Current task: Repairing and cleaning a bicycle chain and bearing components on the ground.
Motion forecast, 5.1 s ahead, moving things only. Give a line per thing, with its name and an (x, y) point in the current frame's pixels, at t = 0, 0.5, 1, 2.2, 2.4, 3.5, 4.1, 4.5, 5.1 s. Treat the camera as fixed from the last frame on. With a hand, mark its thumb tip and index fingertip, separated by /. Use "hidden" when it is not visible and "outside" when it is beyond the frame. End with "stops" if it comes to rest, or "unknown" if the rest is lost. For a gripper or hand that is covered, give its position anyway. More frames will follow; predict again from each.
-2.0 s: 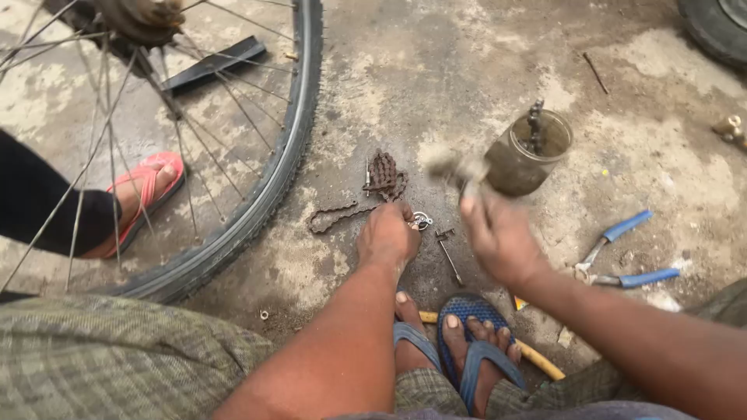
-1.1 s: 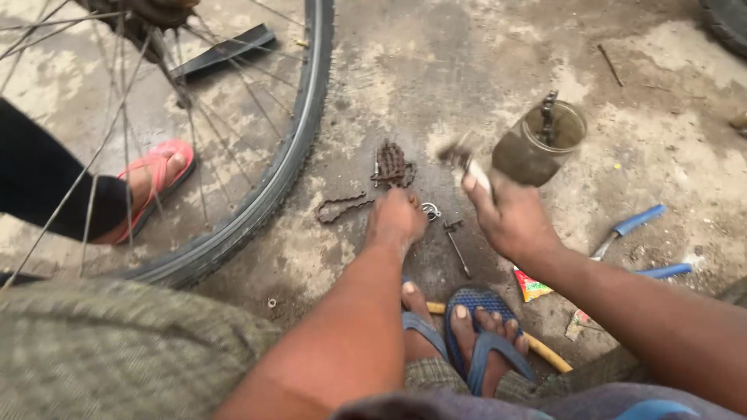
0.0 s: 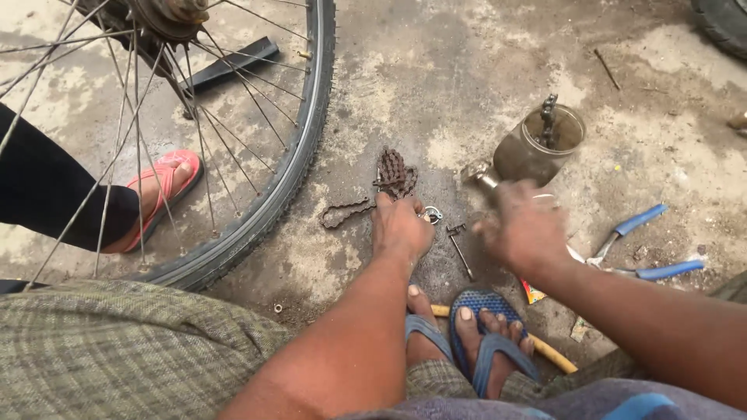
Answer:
small metal-handled hammer: (514, 208) (534, 240) stops
blue-handled pliers: (619, 257) (619, 257) (619, 257) (619, 257) (619, 257) (619, 257) (619, 257) (619, 257) (601, 253)
rusty bicycle chain: (390, 184) (447, 212) stops
thin dark nail: (461, 257) (462, 225) (436, 181) (520, 195) (529, 206) hidden (522, 169) hidden hidden
small rusty chain link piece: (455, 229) (452, 226) hidden hidden hidden hidden (473, 273) stops
left hand: (425, 231)/(422, 211) (438, 228)/(447, 195) (431, 156)/(417, 168) (498, 193)/(499, 207) (509, 195)/(508, 219) (535, 182)/(538, 207) (507, 166)/(514, 189) (524, 166)/(543, 189) (486, 154)/(493, 143)
right hand: (478, 223)/(499, 198) (481, 225)/(484, 227) (444, 191)/(446, 182) (517, 184)/(518, 190) (523, 185)/(518, 194) (538, 180)/(529, 171) (525, 161)/(523, 161) (536, 146)/(547, 166) (553, 299)/(549, 264)

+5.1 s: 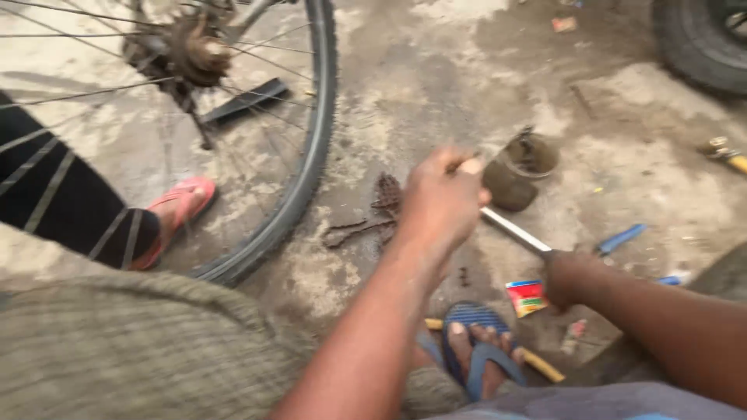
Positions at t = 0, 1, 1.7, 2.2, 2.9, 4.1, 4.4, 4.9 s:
blue-handled pliers: (601, 259) (511, 304) (533, 279) (534, 269) (588, 306) (580, 338) stops
grimy plastic jar of small parts: (519, 170) (519, 170) (519, 170) (519, 170) (519, 170) (496, 155) (465, 189) (493, 222)
thin dark nail: hidden hidden (459, 146) (468, 164) hidden hidden hidden hidden
left hand: (473, 168)/(479, 158) (438, 137)/(450, 145) (455, 149)/(461, 159) (466, 167)/(466, 185) (463, 173)/(474, 164) (402, 138)/(416, 174) (395, 138)/(445, 191) (444, 169)/(507, 185)
right hand: (561, 307)/(554, 273) (476, 297)/(473, 302) (504, 212)/(479, 226) (492, 245)/(488, 244) (533, 274)/(545, 262) (501, 204)/(526, 160) (494, 248)/(484, 162) (462, 287)/(490, 239)

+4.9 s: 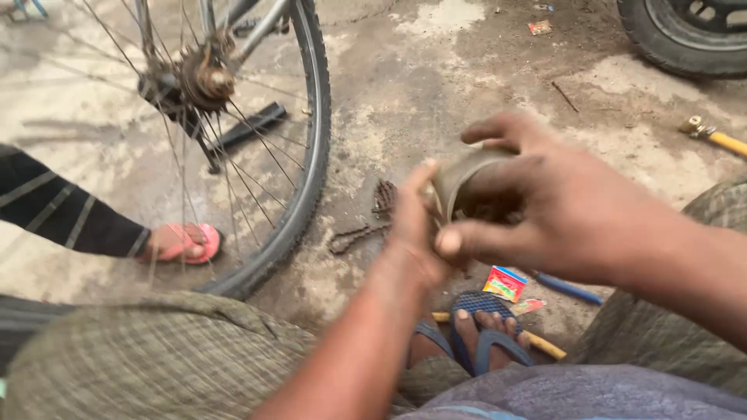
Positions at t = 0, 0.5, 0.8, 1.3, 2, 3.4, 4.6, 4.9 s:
grimy plastic jar of small parts: (473, 187) (494, 193) (475, 169) (455, 163) (464, 193) (430, 168) (462, 211) (472, 215)
left hand: (431, 156)/(490, 169) (426, 138)/(509, 171) (412, 112)/(459, 175) (408, 131)/(447, 178) (416, 138)/(441, 180) (395, 136)/(431, 165) (442, 167)/(444, 183) (456, 170)/(440, 183)
right hand: (449, 257)/(474, 216) (489, 277)/(487, 190) (473, 242)/(491, 160) (496, 244)/(491, 169) (461, 282)/(447, 222) (500, 213)/(471, 173) (469, 276)/(483, 233) (468, 278)/(486, 249)

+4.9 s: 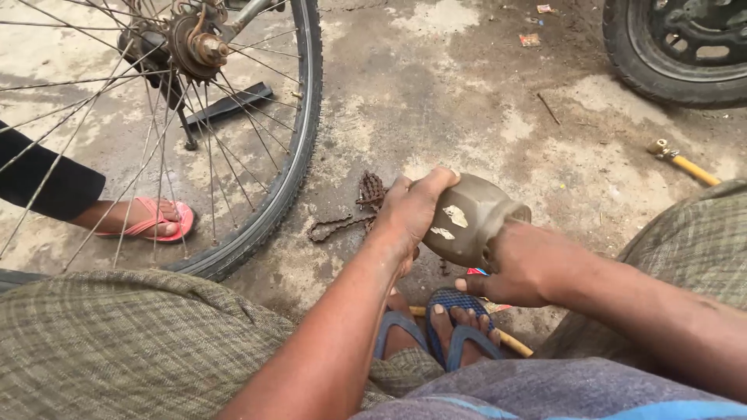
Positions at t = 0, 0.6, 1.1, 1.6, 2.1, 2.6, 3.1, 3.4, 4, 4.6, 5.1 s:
grimy plastic jar of small parts: (472, 219) (472, 207) (485, 232) (482, 227) (457, 189) (489, 205) (475, 205) (473, 191) (484, 198) (514, 160) (499, 152)
steel nail punch: hidden hidden hidden hidden hidden hidden hidden hidden hidden (483, 121) (480, 175)
left hand: (452, 174)/(433, 187) (440, 166)/(427, 183) (457, 185)/(465, 206) (454, 178)/(459, 206) (408, 146)/(430, 182) (452, 140)/(452, 177) (422, 159)/(439, 197) (414, 154)/(434, 194) (396, 209)/(408, 219) (481, 91)/(482, 96) (482, 196)/(475, 177)
right hand: (457, 283)/(475, 255) (473, 274)/(478, 236) (491, 293)/(514, 248) (490, 298)/(508, 242) (509, 238)/(466, 190) (503, 283)/(511, 251) (516, 264)/(504, 192) (547, 194)/(543, 151) (510, 191)/(512, 185) (533, 166)/(549, 157) (497, 156)/(492, 168)

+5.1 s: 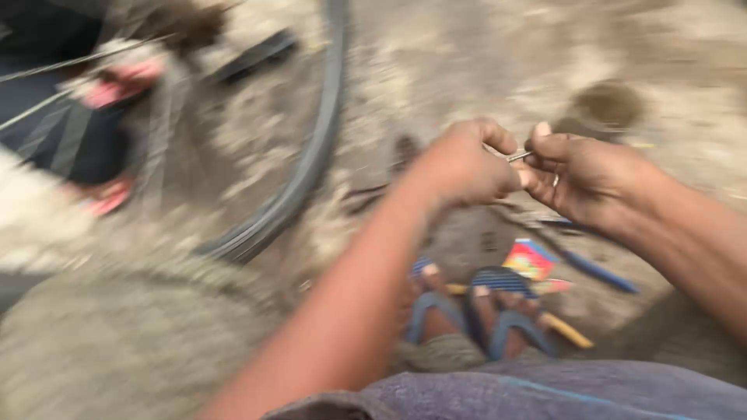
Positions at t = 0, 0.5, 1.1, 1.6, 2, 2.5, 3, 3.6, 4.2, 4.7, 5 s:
small metal-handled hammer: (576, 273) (576, 273) (576, 273) (576, 273) (524, 222) (487, 185) (494, 167) (452, 206) (445, 202) (448, 196) (450, 208)
rusty bicycle chain: (399, 163) (399, 163) (399, 163) (380, 184) (378, 176) (376, 179) (380, 180) (372, 176) stops
short dark steel chain length: hidden (391, 232) (391, 232) (404, 246) (428, 222) (411, 246) (418, 249) (418, 243) stops
steel nail punch: (514, 156) (434, 155) (359, 153) hidden hidden hidden hidden (405, 203) stops
left hand: (516, 185)/(507, 158) (331, 118)/(352, 138) (364, 164)/(377, 169) (417, 214)/(410, 226) (420, 198)/(418, 208) (422, 208)/(416, 209) (413, 214)/(411, 217) (406, 212)/(395, 202) (406, 212)/(400, 204) (406, 212)/(398, 205) (404, 215)/(397, 210)
right hand: (537, 132)/(528, 146) (458, 200)/(461, 220) (413, 227)/(420, 229) (431, 213)/(430, 214) (431, 190)/(425, 191) (481, 193)/(491, 179) (467, 164)/(486, 181) (442, 196)/(460, 213) (440, 200)/(458, 214) (442, 188)/(461, 209) (442, 203)/(461, 219)

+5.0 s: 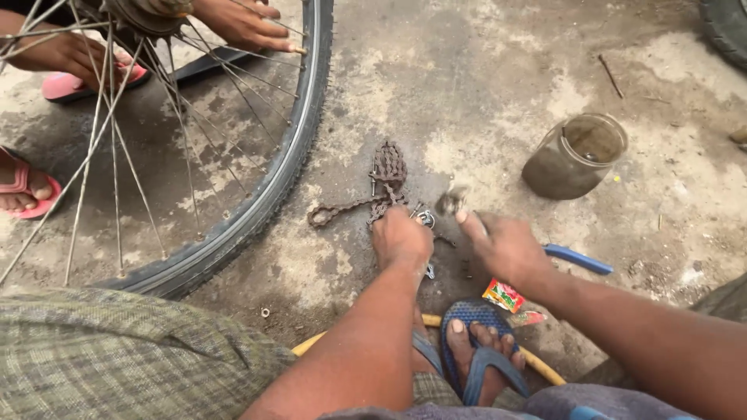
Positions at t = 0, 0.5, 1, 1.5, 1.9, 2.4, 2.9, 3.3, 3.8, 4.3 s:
small metal-handled hammer: (469, 223) (473, 219) (511, 221) stops
rusty bicycle chain: (386, 181) (388, 181) (376, 205) (384, 207) stops
short dark steel chain length: (433, 254) (432, 255) (454, 261) (472, 247) (518, 285) (517, 277) stops
steel nail punch: (417, 211) (417, 210) (438, 196) (460, 191) (288, 180) hidden hidden hidden (345, 46) hidden
left hand: (415, 224)/(407, 218) (419, 227)/(412, 224) (441, 213)/(437, 210) (456, 208)/(461, 211) (318, 180)/(305, 186) (254, 42)/(257, 65) (307, 50)/(286, 47) outside/(315, 11) (418, 54)/(393, 69) (352, 106)/(363, 130)
right hand: (458, 216)/(475, 234) (460, 212)/(474, 231) (467, 196)/(472, 202) (472, 201)/(471, 205) (486, 230)/(493, 221) (347, 311)/(331, 311) (359, 320)/(337, 333) (396, 253)/(382, 247) unknown

